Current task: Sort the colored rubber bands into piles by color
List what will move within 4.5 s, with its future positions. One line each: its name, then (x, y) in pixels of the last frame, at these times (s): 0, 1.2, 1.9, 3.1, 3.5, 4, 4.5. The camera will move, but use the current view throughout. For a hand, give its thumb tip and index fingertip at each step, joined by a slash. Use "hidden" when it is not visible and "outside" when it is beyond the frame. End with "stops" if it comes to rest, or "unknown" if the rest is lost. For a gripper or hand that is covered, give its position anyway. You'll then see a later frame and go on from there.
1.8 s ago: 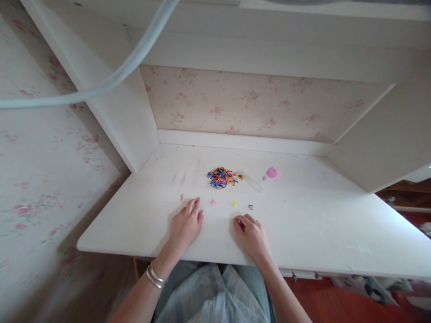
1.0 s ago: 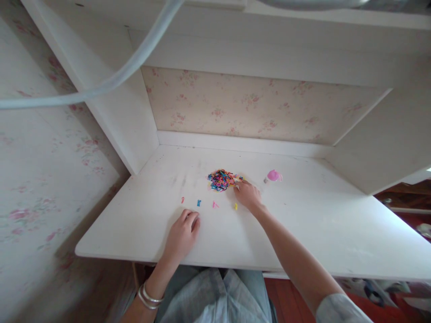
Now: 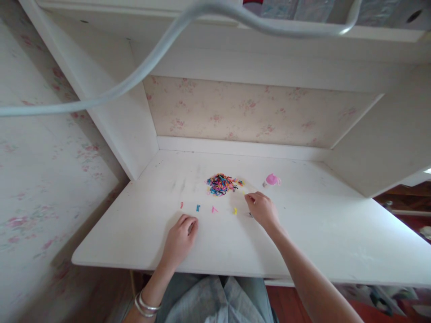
yellow rubber band: (243, 192) (234, 211) stops
pink rubber band: hidden hidden (209, 191) (212, 201) (217, 210) stops
left hand: (196, 223)/(199, 223) (197, 224)/(201, 225) (209, 195)/(210, 195) (212, 201)/(214, 203) (214, 211)/(218, 213) (195, 230)/(197, 229) (195, 233)/(198, 232)
right hand: (248, 196)/(246, 201) (239, 216)/(238, 221) (244, 239)/(241, 245) (242, 240)/(240, 246) (241, 241)/(239, 247) (234, 226)/(231, 228) (221, 196)/(222, 198)

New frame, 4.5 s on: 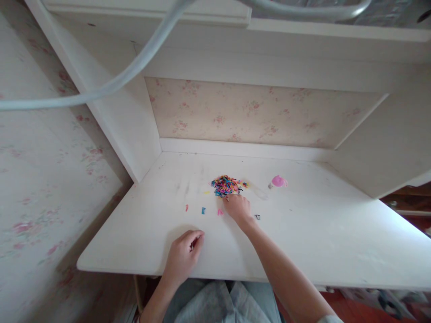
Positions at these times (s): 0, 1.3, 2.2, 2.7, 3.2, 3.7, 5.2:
pink rubber band: (224, 198) (223, 212) (223, 213) (223, 213) hidden hidden hidden
left hand: (202, 238)/(206, 237) (206, 239)/(210, 239) (223, 198)/(221, 200) (220, 193)/(219, 196) (220, 212)/(218, 216) (212, 221)/(213, 223) (210, 231)/(213, 234)
right hand: (226, 198)/(228, 201) (228, 214)/(224, 217) (242, 234)/(234, 236) (241, 234)/(235, 238) (239, 235)/(233, 238) (237, 231)/(232, 234) (247, 215)/(246, 219)

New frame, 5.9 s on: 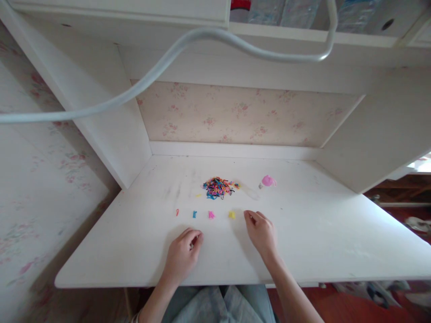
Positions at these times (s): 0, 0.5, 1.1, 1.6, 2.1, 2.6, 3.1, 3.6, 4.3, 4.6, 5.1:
black rubber band: hidden hidden (221, 197) (222, 197) (247, 206) (251, 214) stops
left hand: (201, 236)/(204, 240) (202, 236)/(205, 240) (202, 236)/(205, 239) (201, 236)/(204, 240) (202, 236)/(204, 239) (204, 237)/(206, 240) (206, 233)/(208, 237) (215, 197)/(214, 198) (213, 193)/(213, 195) (211, 195)/(211, 196) (209, 194)/(211, 197)
right hand: (248, 213)/(245, 217) (252, 220)/(250, 215) (237, 202)/(236, 199) (226, 198)/(226, 201) (250, 208)/(248, 211) (255, 217)/(252, 219) (257, 216)/(253, 218) (259, 213)/(254, 215) stops

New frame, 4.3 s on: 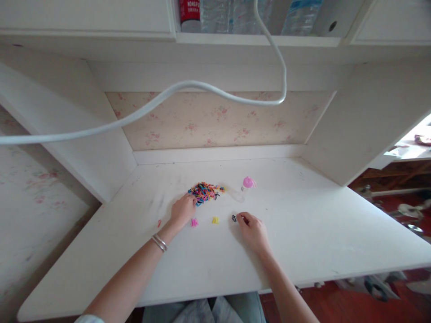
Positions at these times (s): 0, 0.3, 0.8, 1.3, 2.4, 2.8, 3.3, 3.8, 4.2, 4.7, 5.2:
blue rubber band: hidden hidden (193, 204) (190, 201) (177, 217) (177, 222) stops
left hand: (195, 200)/(196, 202) (193, 202)/(194, 203) (192, 201)/(193, 204) (189, 200)/(191, 202) (174, 215)/(175, 217) (174, 228)/(175, 227) (148, 236)/(149, 234) (156, 238)/(159, 230) (156, 238)/(161, 227) (154, 239)/(157, 230) (152, 239)/(154, 236)
right hand: (240, 216)/(236, 219) (239, 216)/(236, 219) (239, 216)/(236, 219) (238, 216)/(235, 219) (237, 217)/(235, 220) (237, 217)/(235, 220) (236, 218)/(235, 221) (236, 218)/(235, 221) (236, 219)/(235, 222) (236, 219)/(236, 221) (220, 213)/(219, 214)

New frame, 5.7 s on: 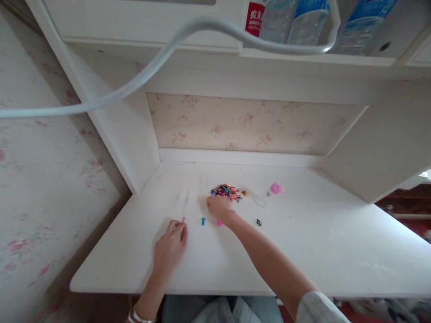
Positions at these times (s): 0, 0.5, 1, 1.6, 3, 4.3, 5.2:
yellow rubber band: (207, 202) (236, 214) (243, 223) stops
pink rubber band: hidden hidden hidden hidden (228, 197) (263, 222) (263, 221)
left hand: (184, 229)/(185, 228) (185, 230)/(186, 229) (185, 230)/(185, 226) (190, 234)/(190, 231) (196, 251)/(198, 248) (224, 212)/(225, 213) (222, 195)/(221, 196)
right hand: (207, 206)/(211, 202) (238, 215)/(235, 217) (249, 224)/(247, 227) (251, 255)/(244, 256) (228, 196)/(228, 198) (270, 223)/(264, 223) (269, 223)/(264, 225)

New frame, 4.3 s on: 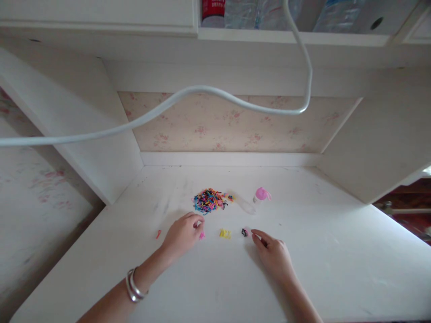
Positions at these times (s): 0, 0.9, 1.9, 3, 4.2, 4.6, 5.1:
pink rubber band: (248, 232) (248, 231) (248, 232) hidden (199, 234) stops
left hand: (201, 224)/(204, 225) (202, 203)/(202, 204) (225, 220)/(222, 228) (159, 253)/(162, 260) (173, 258)/(176, 266) (168, 257)/(173, 259) (162, 254)/(171, 258)
right hand: (255, 235)/(249, 233) (254, 235)/(249, 236) (254, 236)/(249, 237) (261, 234)/(259, 234) (210, 247)/(206, 245) (199, 235)/(199, 240) (214, 207)/(215, 208)

